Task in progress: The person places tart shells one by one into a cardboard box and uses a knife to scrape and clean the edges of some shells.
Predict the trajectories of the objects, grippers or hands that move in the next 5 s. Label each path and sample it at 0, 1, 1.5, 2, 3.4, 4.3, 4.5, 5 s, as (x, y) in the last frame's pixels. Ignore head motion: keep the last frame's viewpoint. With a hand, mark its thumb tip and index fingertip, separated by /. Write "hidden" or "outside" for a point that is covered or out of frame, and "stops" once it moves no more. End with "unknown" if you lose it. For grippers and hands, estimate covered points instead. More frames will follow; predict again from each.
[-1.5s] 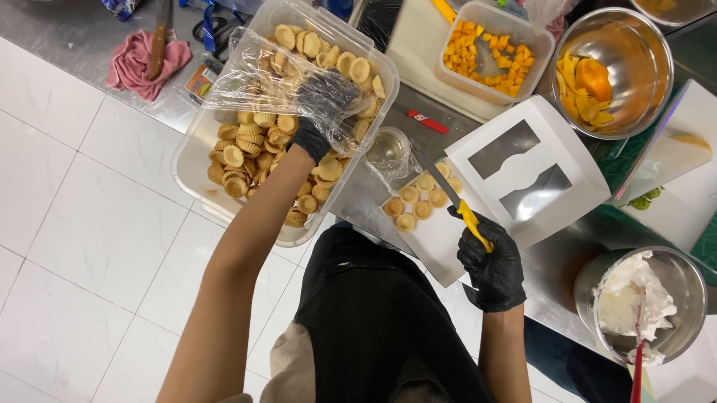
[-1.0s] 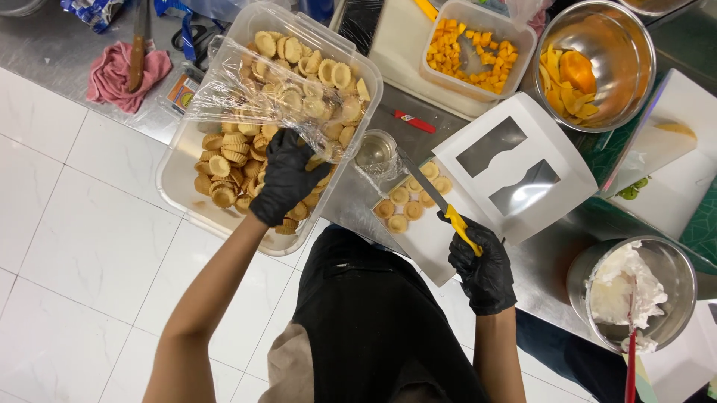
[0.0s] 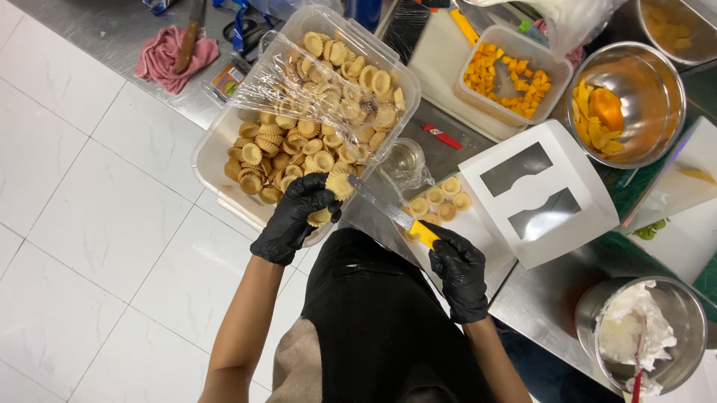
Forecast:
yellow-handled knife: (406, 222) (475, 273) (433, 276) (460, 269) (435, 195) (440, 216) (447, 203) (429, 199)
small fluted tart shell: (339, 185) (436, 195) (476, 214) (482, 216) (472, 215) stops
small fluted tart shell: (319, 217) (407, 224) hidden hidden (394, 203) (400, 176) (403, 176) (473, 232)
left hand: (330, 197)/(337, 185) (430, 203)/(431, 197) (468, 219)/(467, 220) (467, 236)/(482, 212) (391, 210)/(394, 194) (396, 189)/(395, 177) (396, 191)/(391, 179) (454, 242)/(466, 232)
right hand: (436, 245)/(434, 230) (497, 307)/(492, 279) (466, 322)/(460, 296) (488, 330)/(473, 303) (457, 217)/(452, 212) (454, 261)/(461, 244) (458, 247)/(464, 221) (455, 239)/(453, 224)

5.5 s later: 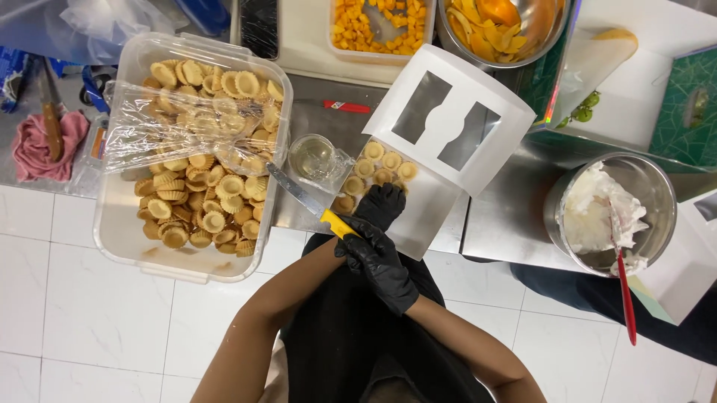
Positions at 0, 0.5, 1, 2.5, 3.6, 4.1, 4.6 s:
yellow-handled knife: (318, 210) (323, 207) (350, 214) (325, 219) (269, 234) (301, 239) (331, 222)
small fluted tart shell: (399, 187) (386, 197) stops
small fluted tart shell: hidden hidden hidden (190, 226) (198, 200) (203, 207) (231, 214)
small fluted tart shell: hidden hidden hidden (220, 237) (222, 239) (228, 250) (241, 264)
left hand: (392, 202)/(395, 196) (363, 247)/(366, 232) (237, 155)/(226, 135) (171, 220)/(194, 205) (180, 209)/(211, 208) (188, 218)/(218, 213) (225, 229)/(230, 234)
right hand: (347, 241)/(338, 224) (359, 242)/(354, 221) (381, 245)/(374, 229) (360, 248)/(348, 230) (319, 266)/(295, 243) (342, 270)/(322, 243) (368, 240)/(357, 223)

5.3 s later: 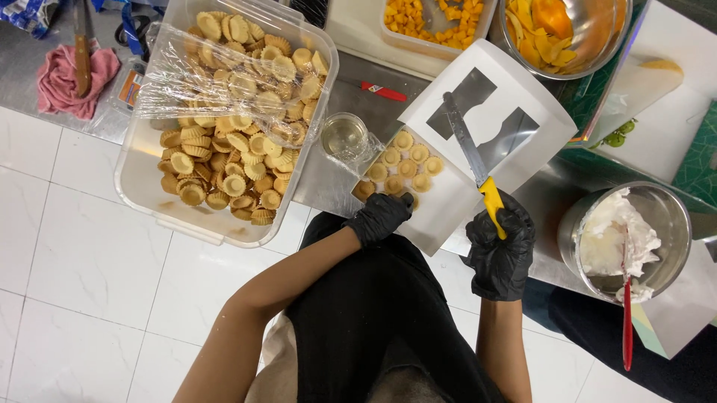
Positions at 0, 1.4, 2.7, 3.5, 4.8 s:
yellow-handled knife: (478, 171) (371, 151) (383, 201) (417, 158) (416, 167)
small fluted tart shell: hidden (340, 244) (327, 158) (378, 192) (399, 215)
left hand: (397, 206)/(397, 203) (347, 223)/(357, 214) (315, 171)/(309, 146) (375, 205)/(375, 183) (399, 209)/(398, 191)
right hand: (503, 215)/(494, 192) (381, 161)/(382, 148) (406, 237)/(404, 209) (445, 206)/(438, 174) (448, 208)/(441, 185)

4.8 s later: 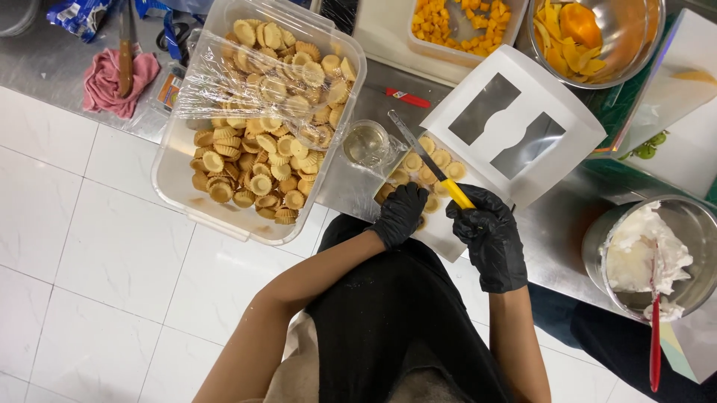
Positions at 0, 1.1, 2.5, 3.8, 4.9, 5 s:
yellow-handled knife: (438, 172) (425, 179) (398, 159) (355, 185) (408, 185) (418, 186)
small fluted tart shell: hidden hidden (345, 191) (443, 199) (470, 187) (470, 187)
left hand: (419, 214)/(418, 197) (290, 169)/(279, 131) (334, 193)/(343, 197) (423, 223)/(438, 206) (435, 250)/(440, 241) (396, 248)/(391, 241)
right hand: (470, 213)/(463, 191) (460, 210)/(450, 191) (424, 167)/(416, 165) (387, 223)/(384, 198) (438, 228)/(431, 206) (450, 226)/(445, 207)

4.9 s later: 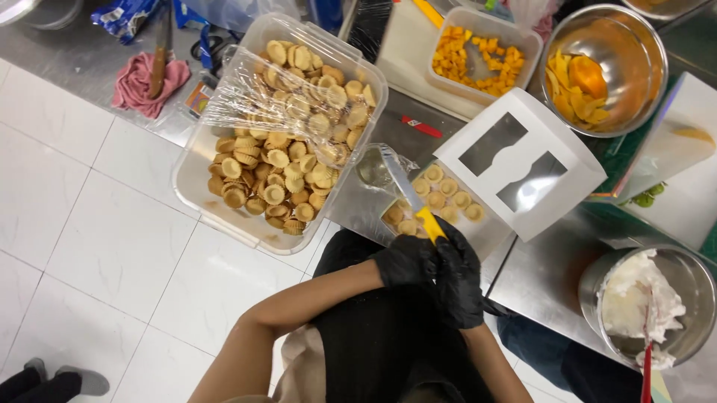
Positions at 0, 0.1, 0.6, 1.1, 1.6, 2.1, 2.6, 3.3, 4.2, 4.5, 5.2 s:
yellow-handled knife: (414, 200) (424, 202) (409, 196) (390, 177) (412, 195) (398, 214) (405, 216) (374, 222) (423, 209) (410, 209) (415, 205)
small fluted tart shell: hidden hidden hidden (271, 168) (352, 186) (355, 167) (389, 197) (465, 222) stops
left hand: (433, 267)/(438, 258) (397, 260)/(391, 253) (288, 152)/(266, 131) (277, 182)/(266, 151) (352, 198)/(340, 177) (351, 181)/(346, 161) (384, 212)/(379, 197) (453, 239)/(458, 237) (265, 156)/(259, 142) (273, 152)/(261, 141) (259, 153)/(251, 141)
right hand: (440, 244)/(434, 222) (452, 243)/(448, 224) (425, 226)/(427, 203) (404, 189)/(399, 181) (442, 222)/(436, 208) (418, 267)/(416, 247) (420, 259)/(427, 229) (404, 279)/(404, 253) (451, 249)/(446, 226) (438, 248)/(434, 227) (442, 243)/(440, 223)

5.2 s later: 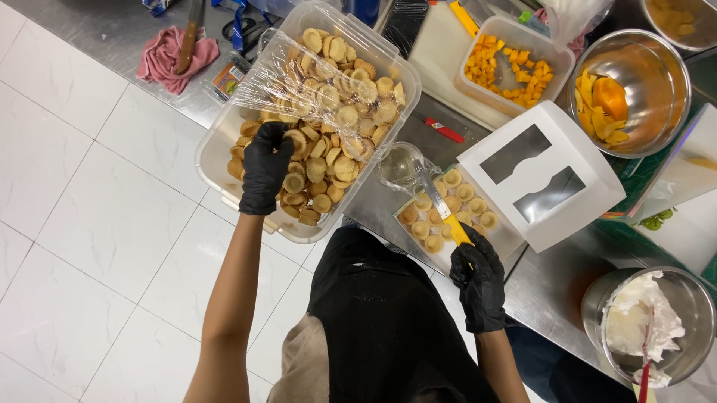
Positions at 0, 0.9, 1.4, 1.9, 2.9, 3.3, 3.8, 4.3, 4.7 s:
yellow-handled knife: (443, 209) (429, 195) (445, 223) (447, 205) (410, 215) (460, 217) (429, 198) (416, 177) (440, 204)
small fluted tart shell: (294, 142) (375, 189) (402, 172) (400, 170) (457, 244) stops
small fluted tart shell: hidden hidden hidden hidden hidden hidden hidden (359, 192) (386, 177)
left hand: (292, 143)/(286, 130) (366, 195)/(375, 192) (399, 181)/(405, 179) (397, 183)/(400, 178) (453, 270)/(452, 265) (342, 207)/(350, 195) (283, 154)/(271, 146) (348, 200)/(353, 199) (382, 186)/(386, 183)
right hand: (467, 249)/(465, 230) (451, 216)/(444, 208) (460, 269)/(465, 246) (457, 247)/(461, 222) (426, 262)/(428, 236) (480, 257)/(476, 237) (450, 223)/(448, 207) (442, 185)/(432, 183) (472, 230)/(463, 217)

